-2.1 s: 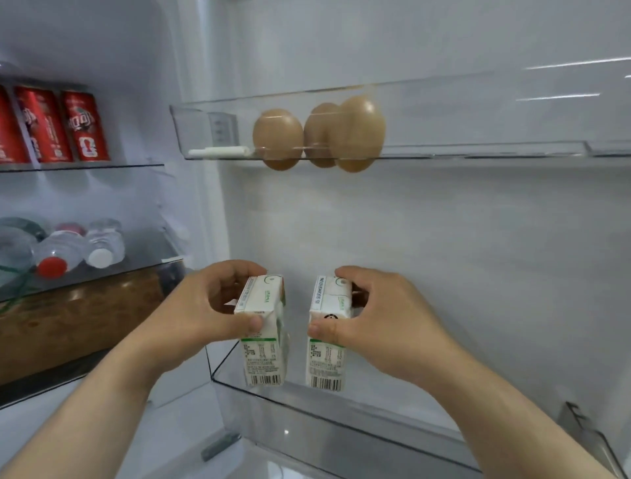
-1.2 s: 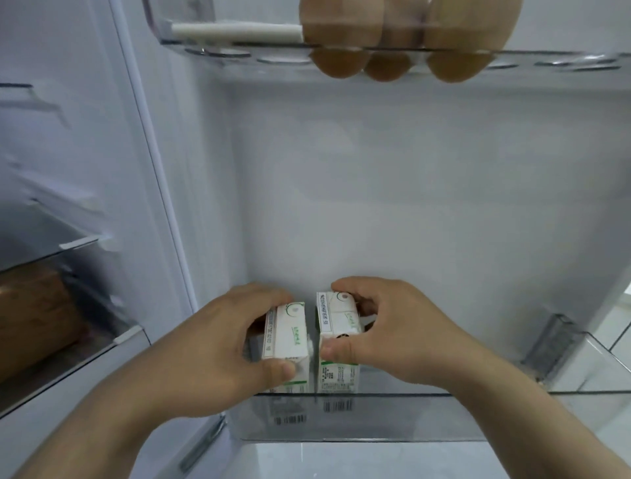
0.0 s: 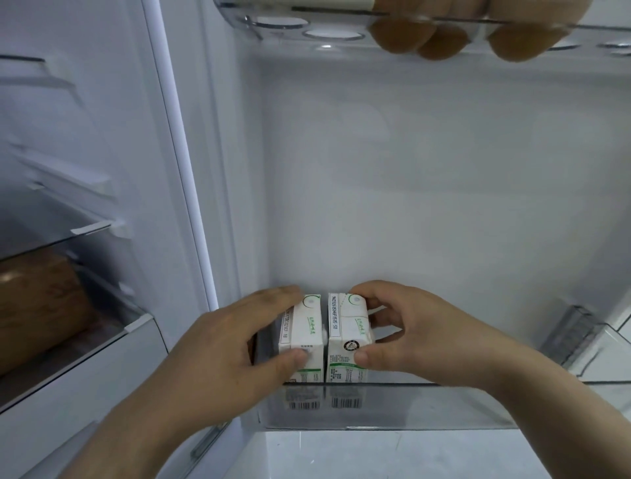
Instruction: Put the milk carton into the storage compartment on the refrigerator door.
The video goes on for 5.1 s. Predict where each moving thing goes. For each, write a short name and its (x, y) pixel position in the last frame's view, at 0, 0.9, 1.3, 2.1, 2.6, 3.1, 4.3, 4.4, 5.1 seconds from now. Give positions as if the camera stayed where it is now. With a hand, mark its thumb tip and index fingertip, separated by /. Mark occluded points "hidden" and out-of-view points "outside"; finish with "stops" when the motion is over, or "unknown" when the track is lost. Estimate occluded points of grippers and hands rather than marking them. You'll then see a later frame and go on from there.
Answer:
white and green milk carton: (303, 348) (299, 349) (300, 350) (273, 337) stops
left hand: (309, 364)/(313, 295) (293, 357)/(305, 302) (298, 359)/(306, 300) (497, 401)/(477, 316) outside unknown
right hand: (353, 360)/(338, 308) (350, 354)/(332, 309) (348, 358)/(335, 304) (586, 391)/(547, 329) outside unknown

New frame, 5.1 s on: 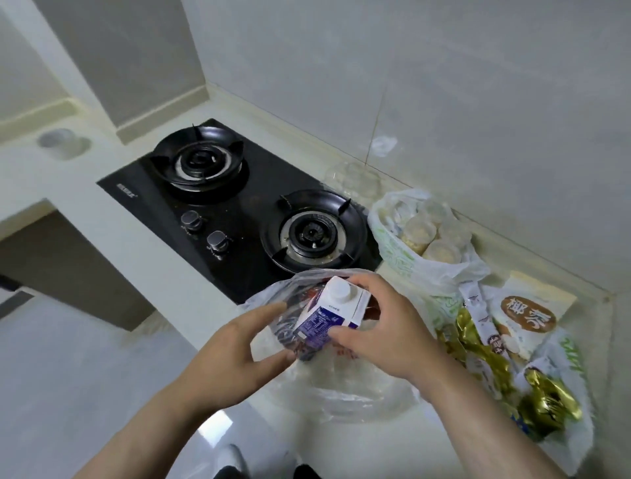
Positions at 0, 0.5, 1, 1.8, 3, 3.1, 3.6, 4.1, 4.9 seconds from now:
blue and pink milk carton with white cap: (330, 314) (4, 456) hidden hidden hidden hidden hidden hidden hidden
left hand: (301, 350)/(296, 303) outside unknown
right hand: (330, 333)/(340, 287) outside unknown

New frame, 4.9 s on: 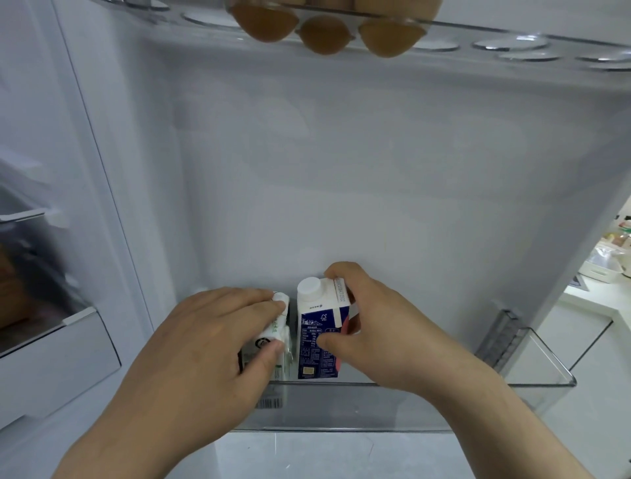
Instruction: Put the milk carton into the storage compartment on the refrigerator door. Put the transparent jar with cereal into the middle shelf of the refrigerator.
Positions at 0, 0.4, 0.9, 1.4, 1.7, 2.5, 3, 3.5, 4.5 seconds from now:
blue and pink milk carton with white cap: (322, 330) (320, 325) (317, 324) (342, 318) (342, 318) hidden hidden hidden hidden
left hand: (277, 346)/(280, 315) (277, 345)/(282, 314) (275, 346)/(278, 313) (295, 356)/(291, 309) (448, 387)/(424, 331) unknown
right hand: (317, 330)/(317, 275) (318, 329)/(317, 277) (315, 336)/(312, 263) (348, 336)/(350, 260) (498, 364)/(477, 306) unknown

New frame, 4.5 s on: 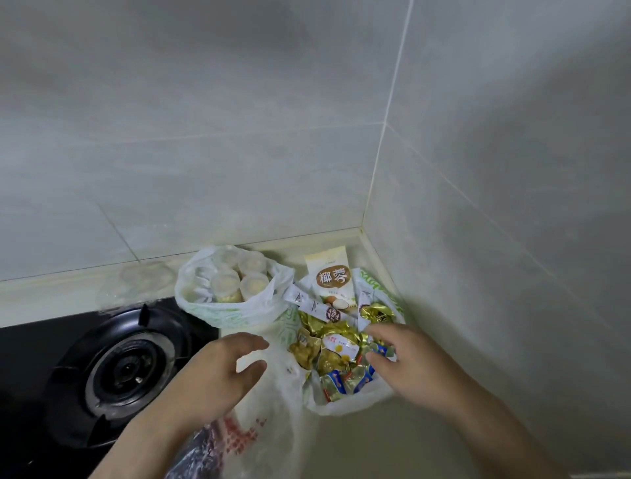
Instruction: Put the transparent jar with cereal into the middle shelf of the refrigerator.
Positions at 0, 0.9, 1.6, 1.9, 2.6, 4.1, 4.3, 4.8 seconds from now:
transparent jar of cereal: (226, 287) (226, 287) (221, 285) (202, 266) (348, 363) hidden hidden hidden
transparent jar of cereal: (254, 288) (254, 288) (251, 287) (259, 264) (446, 429) hidden hidden hidden
left hand: (267, 358)/(276, 341) (230, 287)/(210, 265) (239, 284)/(218, 270) (217, 275)/(196, 250) (349, 374)/(360, 345) unknown
right hand: (365, 348)/(358, 321) (269, 280)/(276, 263) (246, 297)/(255, 272) (248, 273)/(260, 239) (426, 433)/(488, 376) unknown

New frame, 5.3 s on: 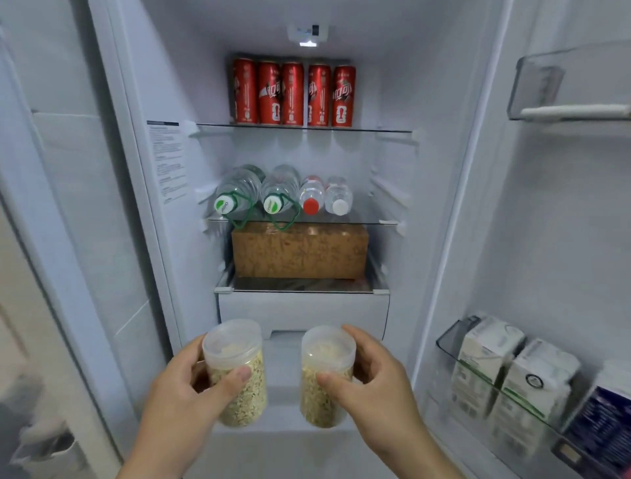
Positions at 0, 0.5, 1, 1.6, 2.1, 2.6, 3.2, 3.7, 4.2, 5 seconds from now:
transparent jar of cereal: (236, 373) (250, 288) (253, 267) (253, 265) (245, 265) (237, 264) (236, 265) (229, 264) stops
transparent jar of cereal: (326, 376) (305, 288) (294, 265) (287, 265) (274, 266) (267, 266) (263, 267) (257, 266) stops
left hand: (259, 376)/(242, 344) (260, 284)/(250, 264) (261, 263)/(251, 245) (264, 259)/(242, 241) (254, 270)/(242, 248) (246, 270)/(221, 245) (239, 282)/(223, 251) (243, 299)/(224, 264) (254, 287)/(245, 269) (309, 355)/(308, 331)
right hand: (316, 379)/(334, 327) (295, 287)/(309, 261) (286, 264)/(296, 245) (278, 263)/(293, 241) (266, 273)/(276, 252) (257, 274)/(273, 257) (256, 275)/(275, 245) (257, 278)/(263, 243) (270, 275)/(281, 249) (348, 372)/(356, 340)

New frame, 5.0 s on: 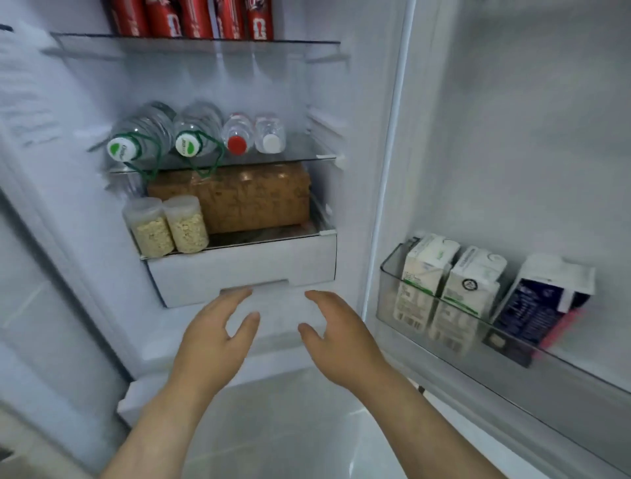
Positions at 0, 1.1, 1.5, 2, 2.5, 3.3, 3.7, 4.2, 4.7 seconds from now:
left hand: (254, 312)/(251, 288) outside unknown
right hand: (300, 321)/(304, 287) outside unknown

